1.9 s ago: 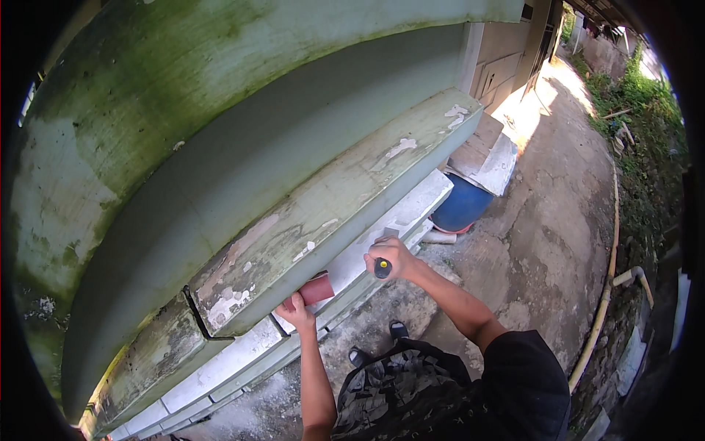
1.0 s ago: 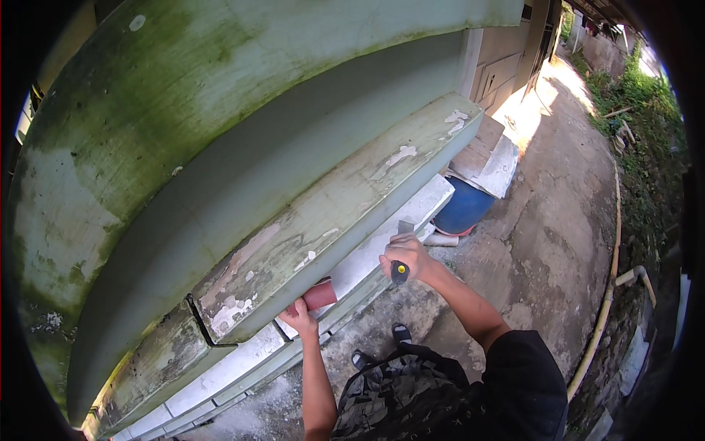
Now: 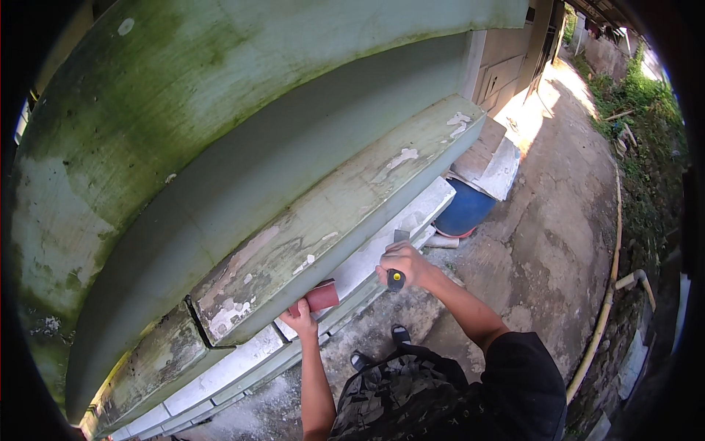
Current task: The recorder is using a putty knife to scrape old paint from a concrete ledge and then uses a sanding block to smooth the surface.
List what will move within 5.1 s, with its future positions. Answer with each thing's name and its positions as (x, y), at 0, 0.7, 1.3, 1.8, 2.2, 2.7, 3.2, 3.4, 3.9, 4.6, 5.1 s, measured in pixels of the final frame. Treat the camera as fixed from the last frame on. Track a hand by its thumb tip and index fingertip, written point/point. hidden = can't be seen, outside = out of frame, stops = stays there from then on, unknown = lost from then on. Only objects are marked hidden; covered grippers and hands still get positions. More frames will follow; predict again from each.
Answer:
putty knife with black and yellow handle: (399, 259) (392, 255) (400, 251) (397, 253) (389, 267) (413, 233) (390, 253) (400, 244) (399, 278) (425, 245) (413, 251)
reddish-brown sanding block: (318, 299) (317, 296) (316, 298) (315, 298) (314, 299) (315, 297) (313, 297) (319, 294) (298, 305) (307, 311) (299, 320)
left hand: (297, 298)/(278, 292) (298, 296)/(279, 290) (298, 298)/(279, 291) (296, 299)/(276, 292) (294, 297)/(275, 292) (297, 297)/(276, 290) (296, 294)/(277, 289) (299, 293)/(287, 287) (295, 308)/(279, 302) (315, 323)/(299, 314) (306, 331)/(290, 325)
right hand: (379, 263)/(395, 266) (371, 264)/(383, 267) (379, 255)/(393, 260) (375, 259)/(388, 263) (367, 277)/(383, 278) (393, 233)/(406, 239) (374, 261)/(383, 260) (380, 251)/(394, 252) (390, 293)/(393, 271) (415, 250)/(420, 239) (408, 251)/(411, 244)

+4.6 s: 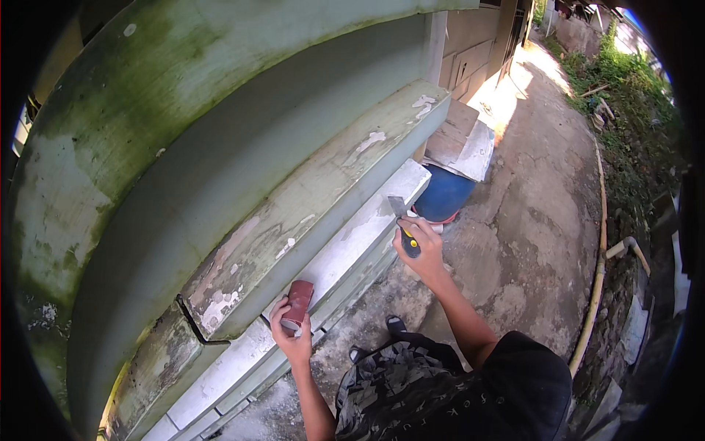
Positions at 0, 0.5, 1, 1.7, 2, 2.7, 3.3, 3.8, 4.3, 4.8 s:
putty knife with black and yellow handle: (404, 228) (394, 236) (398, 235) (434, 201) (394, 231) (432, 190) (416, 197) (426, 194) (409, 205) (390, 234)
left hand: (306, 316)/(289, 309) (298, 325)/(282, 321) (302, 328)/(272, 320) (309, 326)/(285, 316) (295, 320)/(279, 314) (304, 304)/(293, 293) (301, 306)/(290, 296) (303, 310)/(292, 299) unknown
right hand: (396, 234)/(399, 223) (389, 236)/(391, 229) (396, 238)/(400, 230) (438, 216)/(438, 202) (406, 242)/(403, 227) (433, 200)/(436, 185) (421, 208)/(420, 194) (430, 202)/(428, 190) (415, 213)/(412, 202) (399, 242)/(394, 229)

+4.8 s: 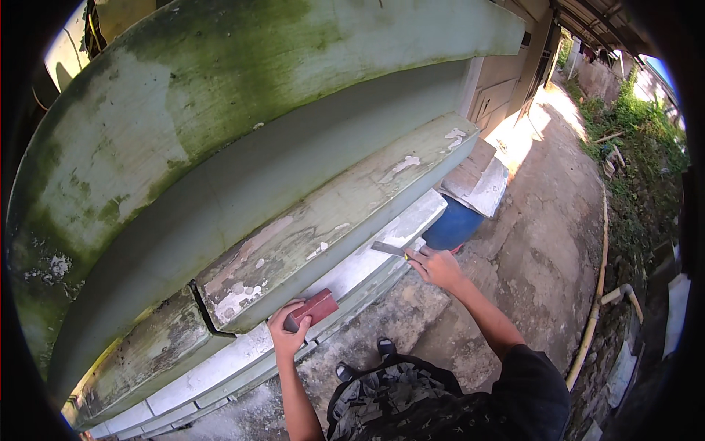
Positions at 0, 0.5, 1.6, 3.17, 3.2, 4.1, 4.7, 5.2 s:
putty knife with black and yellow handle: (404, 255) (400, 261) (410, 244) (382, 299) (384, 292) (400, 265) (399, 251) (397, 257)
left hand: (310, 317)/(301, 305) (312, 317)/(303, 305) (315, 316)/(307, 304) (311, 316)/(303, 305) (312, 317)/(304, 305) (310, 323)/(289, 311) (314, 326)/(276, 310) (312, 324)/(273, 304)
right hand: (412, 263)/(409, 251) (408, 252)/(399, 262) (418, 256)/(412, 244) (357, 310)/(379, 301) (359, 308)/(381, 299) (380, 277)/(401, 270) (380, 255)/(398, 254) (381, 263)/(388, 255)

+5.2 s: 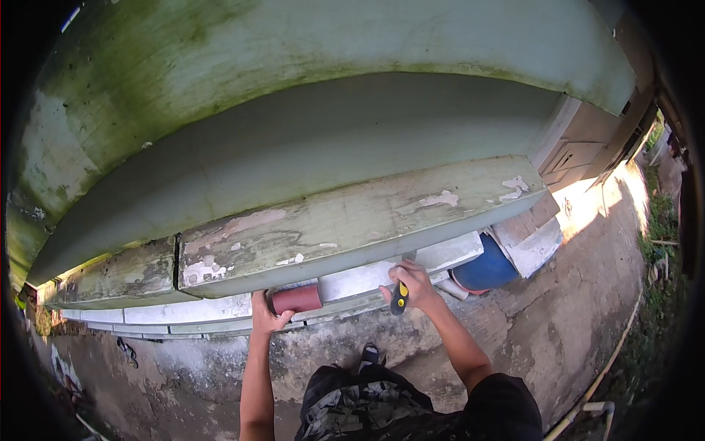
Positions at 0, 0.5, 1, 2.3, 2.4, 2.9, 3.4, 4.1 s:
putty knife with black and yellow handle: (402, 286) (393, 282) (390, 286) (393, 295) (393, 310) (390, 297) (391, 288) (410, 286)
reddish-brown sanding block: (295, 300) (298, 298) (301, 297) (318, 288) (318, 288) (318, 290) stops
left hand: (293, 312)/(267, 278) (295, 307)/(283, 285) (323, 313)/(299, 289) (326, 279)/(310, 268) (328, 281)/(312, 270) (323, 278)/(314, 269) (319, 283)/(311, 272) (316, 284)/(312, 288)
right hand: (383, 285)/(394, 280) (364, 281)/(382, 288) (366, 304)/(380, 296) (370, 317)/(391, 308) (368, 333)/(390, 325) (364, 312)/(386, 309) (367, 298)/(385, 299) (390, 292)/(407, 293)

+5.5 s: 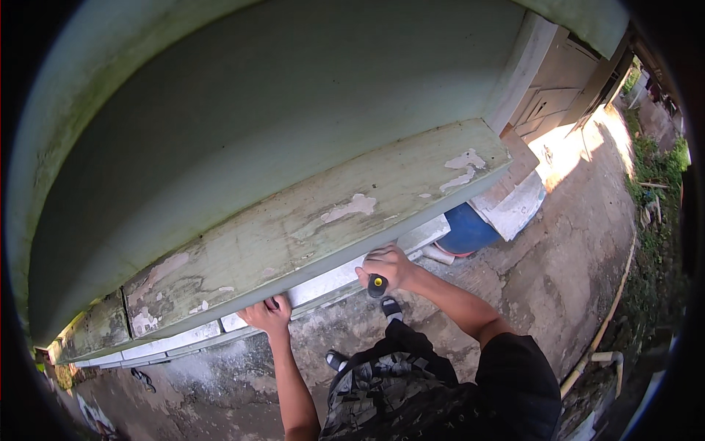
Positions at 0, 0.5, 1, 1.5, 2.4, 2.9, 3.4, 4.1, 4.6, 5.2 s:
putty knife with black and yellow handle: (381, 270) (377, 270) (374, 269) (376, 264) (373, 287) (378, 279) (379, 268) (386, 253) (383, 256) (377, 265)
right hand: (361, 269)/(379, 273) (356, 268)/(373, 274) (352, 265)/(368, 271) (355, 259)/(369, 265) (345, 299)/(361, 297) (349, 287)/(361, 289) (350, 280)/(362, 278) (363, 263)/(370, 261) (362, 255)/(376, 259) (356, 269)/(364, 265)

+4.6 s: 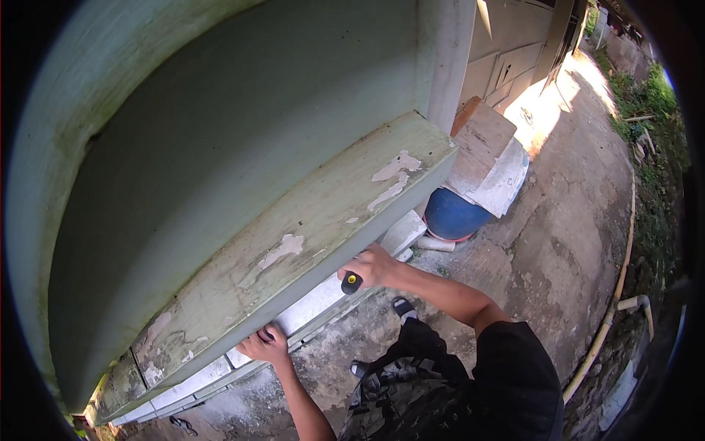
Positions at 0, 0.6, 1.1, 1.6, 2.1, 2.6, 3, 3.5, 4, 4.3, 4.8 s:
putty knife with black and yellow handle: (359, 270) (356, 280) (361, 267) (361, 258) (366, 250) (368, 251) (395, 245) (383, 243) (375, 249) (371, 262) (373, 251)
right hand: (338, 274)/(352, 275) (336, 288)/(342, 283) (341, 273)/(346, 269) (343, 260)/(348, 261) (349, 248)/(353, 248) (352, 248)/(355, 249) (368, 242)/(383, 247) (363, 250)/(371, 252) (355, 254)/(359, 253) (351, 271)/(354, 270) (351, 254)/(355, 255)

